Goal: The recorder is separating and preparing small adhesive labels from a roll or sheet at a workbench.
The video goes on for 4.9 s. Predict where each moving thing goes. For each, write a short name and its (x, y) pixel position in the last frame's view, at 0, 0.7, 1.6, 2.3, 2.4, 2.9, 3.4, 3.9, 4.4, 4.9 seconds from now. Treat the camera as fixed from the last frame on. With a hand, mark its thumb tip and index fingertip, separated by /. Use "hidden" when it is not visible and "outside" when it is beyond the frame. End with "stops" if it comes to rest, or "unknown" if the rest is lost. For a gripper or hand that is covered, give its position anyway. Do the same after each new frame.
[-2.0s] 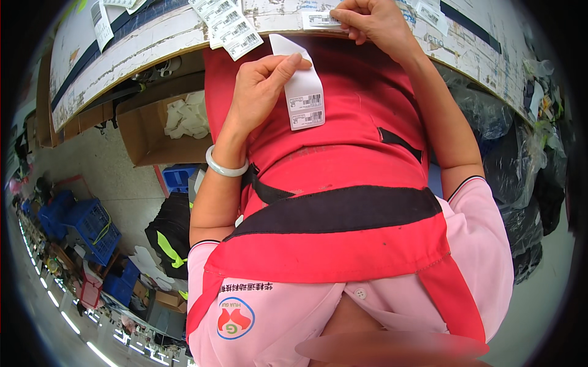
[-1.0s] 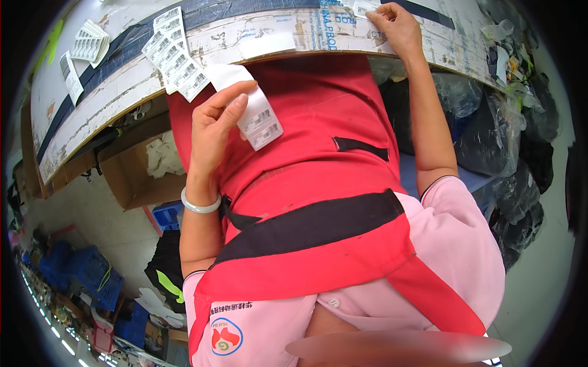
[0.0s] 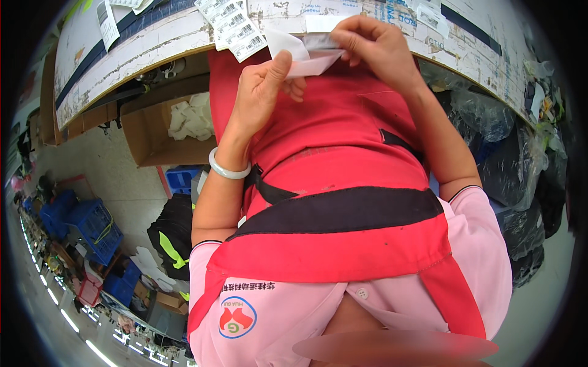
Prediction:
barcode label backing strip: (296, 57) (298, 72) (298, 71) (295, 59) (294, 53) (296, 56) (297, 67) (297, 67) (300, 66) (185, 109)
small barcode sticker: (320, 41) (327, 22) (351, 16) (434, 20) (434, 20) (434, 20) hidden hidden hidden hidden
small barcode sticker: (313, 94) (307, 103) (312, 105) (319, 89) (313, 80) (324, 68) (329, 23) (326, 23) (326, 23) (423, 16)
left hand: (288, 58)/(307, 74) (297, 59)/(308, 70) (302, 66)/(310, 68) (305, 62)/(311, 53) (300, 62)/(306, 53) (305, 74)/(313, 83) (301, 65)/(310, 76) (301, 65)/(309, 76) (303, 67)/(311, 76) (189, 127)/(188, 106)
right hand: (336, 37)/(334, 37) (343, 16)/(344, 21) (371, 9)/(369, 18) (332, 87)/(331, 84) (326, 79)/(325, 80) (335, 59)/(331, 57) (345, 15)/(346, 21) (341, 16)/(343, 22) (339, 17)/(342, 23) (425, 24)/(433, 21)

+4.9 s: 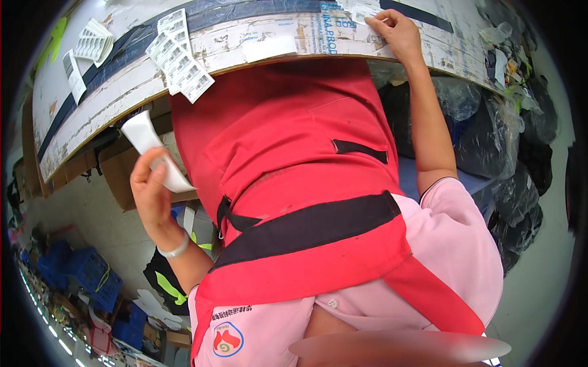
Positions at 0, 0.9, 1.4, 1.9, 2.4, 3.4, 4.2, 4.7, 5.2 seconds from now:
barcode label backing strip: (176, 77) (168, 81) (197, 148) (204, 148) (212, 133) (233, 115) (237, 117) stops
small barcode sticker: hidden hidden (196, 106) (209, 109) (217, 98) (265, 48) stops
left hand: (162, 168)/(158, 149) (175, 119)/(187, 116) (227, 116)/(235, 113) (231, 109)/(237, 102) (238, 102)/(236, 97) (238, 87)/(246, 85) stops
right hand: (369, 23)/(377, 17) (212, 84)/(207, 82) (228, 86)/(229, 89) (243, 98)/(237, 101) (253, 85)/(247, 90) (282, 36)/(285, 41) (279, 37)/(283, 43) stops

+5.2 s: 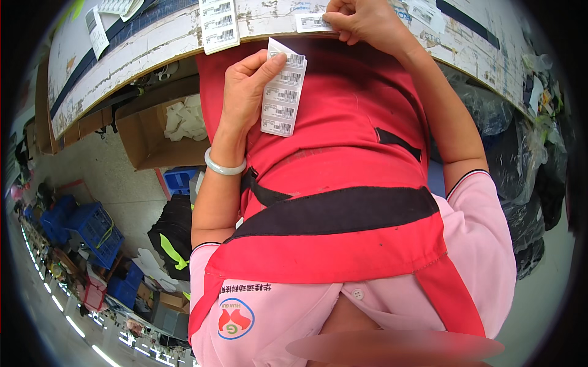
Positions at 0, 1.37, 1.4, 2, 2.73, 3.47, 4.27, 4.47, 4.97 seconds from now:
small barcode sticker: (313, 22) (426, 14) (426, 14) (426, 14) (426, 14) (426, 14) hidden hidden hidden
small barcode sticker: (290, 60) (293, 60) (292, 60) (284, 72) (316, 23) (315, 23) (420, 9) (431, 18) (427, 17)
small barcode sticker: (278, 111) (283, 108) (282, 108) (283, 107) (281, 108) (281, 110) (275, 113) (279, 107) (291, 104)
small barcode sticker: (277, 127) (278, 123) (277, 122) (280, 124) (281, 125) (281, 126) (275, 129) (280, 123) (295, 120)
left hand: (281, 58)/(289, 58) (288, 59)/(292, 59) (289, 60)/(294, 59) (273, 46)/(288, 55) (259, 43)/(279, 51) (264, 44)/(280, 54) (251, 44)/(270, 49) (249, 43)/(268, 45) (272, 51)/(279, 36)
right hand: (327, 15)/(333, 20) (310, 56)/(307, 60) (310, 55)/(307, 61) (304, 72)/(305, 66) (333, 15)/(334, 20) (331, 13)/(332, 18) (425, 15)/(424, 17) (428, 21)/(440, 21) (301, 75)/(302, 80)

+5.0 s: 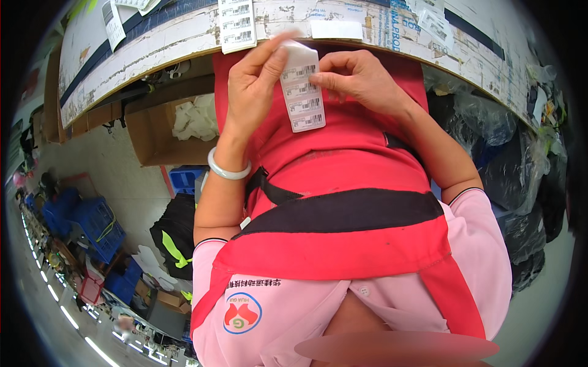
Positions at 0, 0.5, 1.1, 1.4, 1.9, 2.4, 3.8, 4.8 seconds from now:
barcode label backing strip: (302, 86) (317, 88) (307, 85) (308, 85) (309, 86) (305, 84) (305, 89) (309, 92)
small barcode sticker: (300, 72) (314, 70) (332, 28) (331, 27) (330, 28) (385, 14) (435, 28) (435, 28)
small barcode sticker: (301, 90) (320, 84) (307, 89) (309, 89) (309, 88) (307, 90) (336, 27) (329, 27)
small barcode sticker: (304, 106) (325, 101) (315, 104) stops
small barcode sticker: (307, 121) (325, 116) (322, 114) (324, 115) (322, 116) (321, 116) (313, 120) (315, 121)
left hand: (288, 54)/(295, 39) (307, 73)/(310, 75) (291, 57)/(303, 57) (292, 56)/(304, 57) (292, 58)/(303, 57) (292, 71)/(298, 58) (294, 60)/(307, 69) (302, 67)/(312, 72)
right hand: (314, 79)/(315, 84) (329, 59)/(327, 56) (350, 22)/(350, 26) (348, 22)/(349, 27) (345, 22)/(345, 27) (405, 16)/(403, 22) (353, 22)/(352, 26) (345, 22)/(347, 27)

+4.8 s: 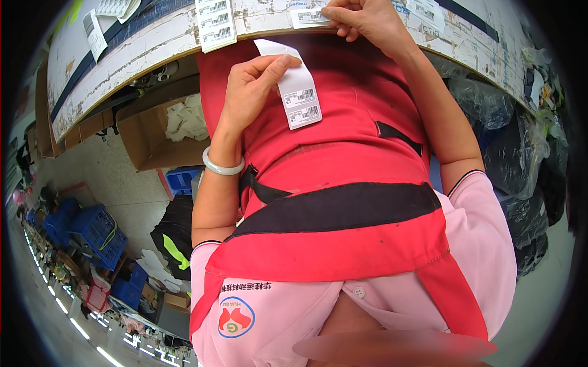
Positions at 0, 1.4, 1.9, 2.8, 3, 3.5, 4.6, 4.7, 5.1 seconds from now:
barcode label backing strip: (295, 84) (291, 77) (288, 56) (283, 69) (283, 69) (286, 70) (284, 69) (285, 63) (275, 61)
small barcode sticker: (311, 16) (423, 9) (424, 12) (424, 12) (424, 12) (424, 12) hidden hidden hidden
small barcode sticker: (299, 97) (307, 92) (299, 66) (313, 17) (312, 16) (311, 16) (418, 11) (426, 12) (426, 12)
small barcode sticker: (303, 115) (313, 110) (302, 87) (292, 103) (292, 103) (294, 104) (308, 92) (309, 88) (290, 73)
left hand: (286, 59)/(297, 64) (291, 73)/(298, 60) (285, 58)/(291, 48) (277, 58)/(294, 69) (277, 59)/(294, 69) (281, 61)/(298, 70) (288, 72)/(297, 63) (288, 68)/(297, 58) (295, 79)/(299, 79)
right hand: (328, 10)/(330, 14) (430, 12)/(433, 17) (313, 83)/(312, 84) (333, 9)/(332, 14) (331, 10)/(331, 15) (329, 10)/(329, 15) (385, 23)/(387, 21) (330, 74)/(332, 73) (313, 63)/(309, 63)

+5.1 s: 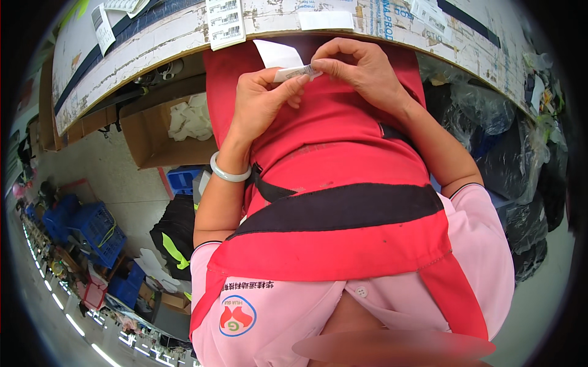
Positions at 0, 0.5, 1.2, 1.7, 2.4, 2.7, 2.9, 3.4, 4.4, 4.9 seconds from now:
barcode label backing strip: (283, 61) (292, 77) (294, 77) (297, 77) (200, 102) (205, 117) (200, 117) hidden hidden hidden
barcode label backing strip: (225, 18) (225, 18) (225, 18) (225, 18) (225, 18) (225, 18) (225, 18) (225, 18) (221, 89) (261, 95)
small barcode sticker: (299, 72) (323, 18) (320, 19) (325, 19) (401, 15) (430, 18) stops
left hand: (302, 79)/(306, 79) (288, 64)/(307, 82) (293, 66)/(310, 81) (295, 67)/(311, 81) (194, 113)/(197, 99) (199, 119)/(199, 113) (197, 126)/(190, 124) (201, 91)/(197, 84) (226, 60)/(245, 57) (271, 61)/(279, 61)
right hand: (320, 64)/(317, 64) (343, 10)/(341, 15) (336, 13)/(337, 16) (343, 11)/(344, 20) (395, 19)/(399, 10) (311, 33)/outside (311, 30)/(301, 1) (268, 48)/(253, 12) (254, 127)/(252, 122) (289, 56)/(285, 59)

